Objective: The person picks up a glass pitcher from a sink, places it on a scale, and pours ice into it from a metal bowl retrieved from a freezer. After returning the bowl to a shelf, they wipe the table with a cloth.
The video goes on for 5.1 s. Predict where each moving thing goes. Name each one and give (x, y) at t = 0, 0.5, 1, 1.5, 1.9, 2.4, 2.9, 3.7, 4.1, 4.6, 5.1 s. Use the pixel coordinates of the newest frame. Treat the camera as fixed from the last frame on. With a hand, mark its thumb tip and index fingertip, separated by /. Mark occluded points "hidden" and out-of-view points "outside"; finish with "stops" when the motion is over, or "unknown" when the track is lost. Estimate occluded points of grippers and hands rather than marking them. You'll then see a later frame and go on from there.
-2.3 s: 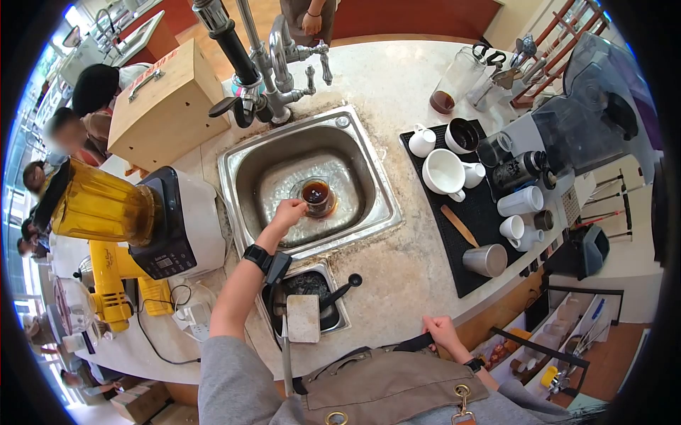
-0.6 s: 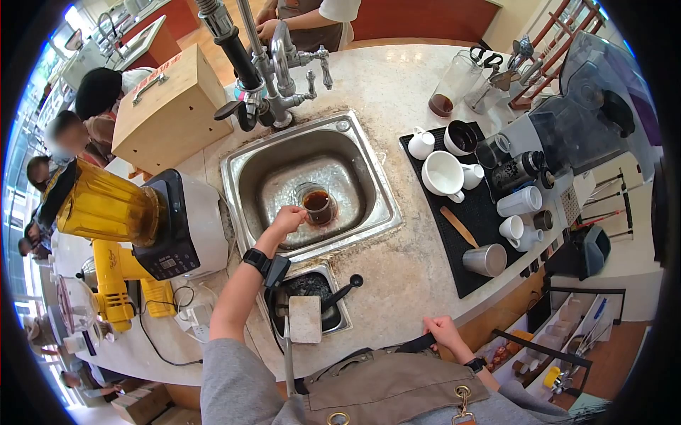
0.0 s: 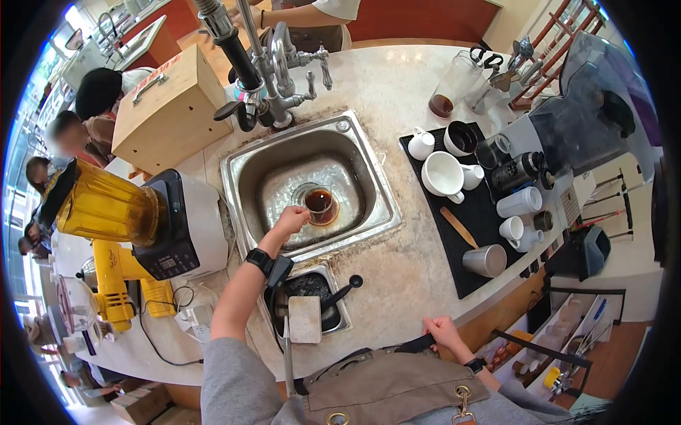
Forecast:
small glass pitcher of coffee: (319, 204) (318, 204) (319, 207) (318, 202) (319, 202) (315, 202) (319, 205) (330, 217) stops
left hand: (308, 212)/(309, 219) (308, 213)/(310, 219) (309, 215)/(311, 221) (309, 210)/(311, 218) (310, 211)/(312, 218) (307, 211)/(308, 218) (309, 214)/(310, 222) (319, 223)/(319, 231) stops

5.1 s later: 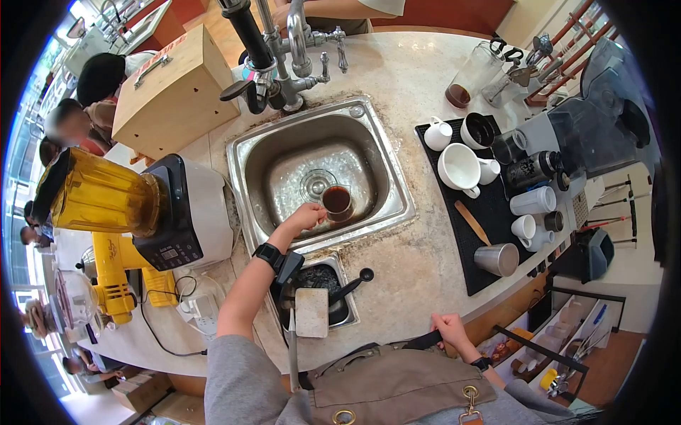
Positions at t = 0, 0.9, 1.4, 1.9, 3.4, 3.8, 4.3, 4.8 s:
small glass pitcher of coffee: (337, 203) (337, 208) (326, 187) (330, 182) (336, 195) (337, 201) (340, 207) (339, 207)
left hand: (326, 211)/(326, 218) (328, 220)/(323, 223) (313, 198)/(315, 203) (315, 195)/(315, 200) (320, 204)/(321, 209) (322, 209)/(324, 211) (324, 212)/(326, 213) (325, 214)/(324, 217)

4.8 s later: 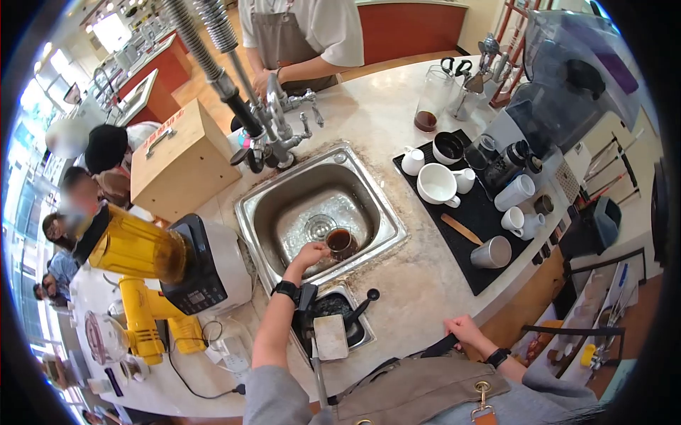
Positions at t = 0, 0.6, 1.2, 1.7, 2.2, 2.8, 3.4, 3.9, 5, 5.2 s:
left hand: (329, 252)/(329, 254) (325, 250)/(324, 253) (329, 250)/(328, 256) (325, 247)/(324, 248) (322, 243)/(321, 245) (323, 245)/(320, 243) (328, 250)/(325, 239) (344, 240)/(345, 218) (350, 244)/(348, 216) (340, 249)/(337, 212)

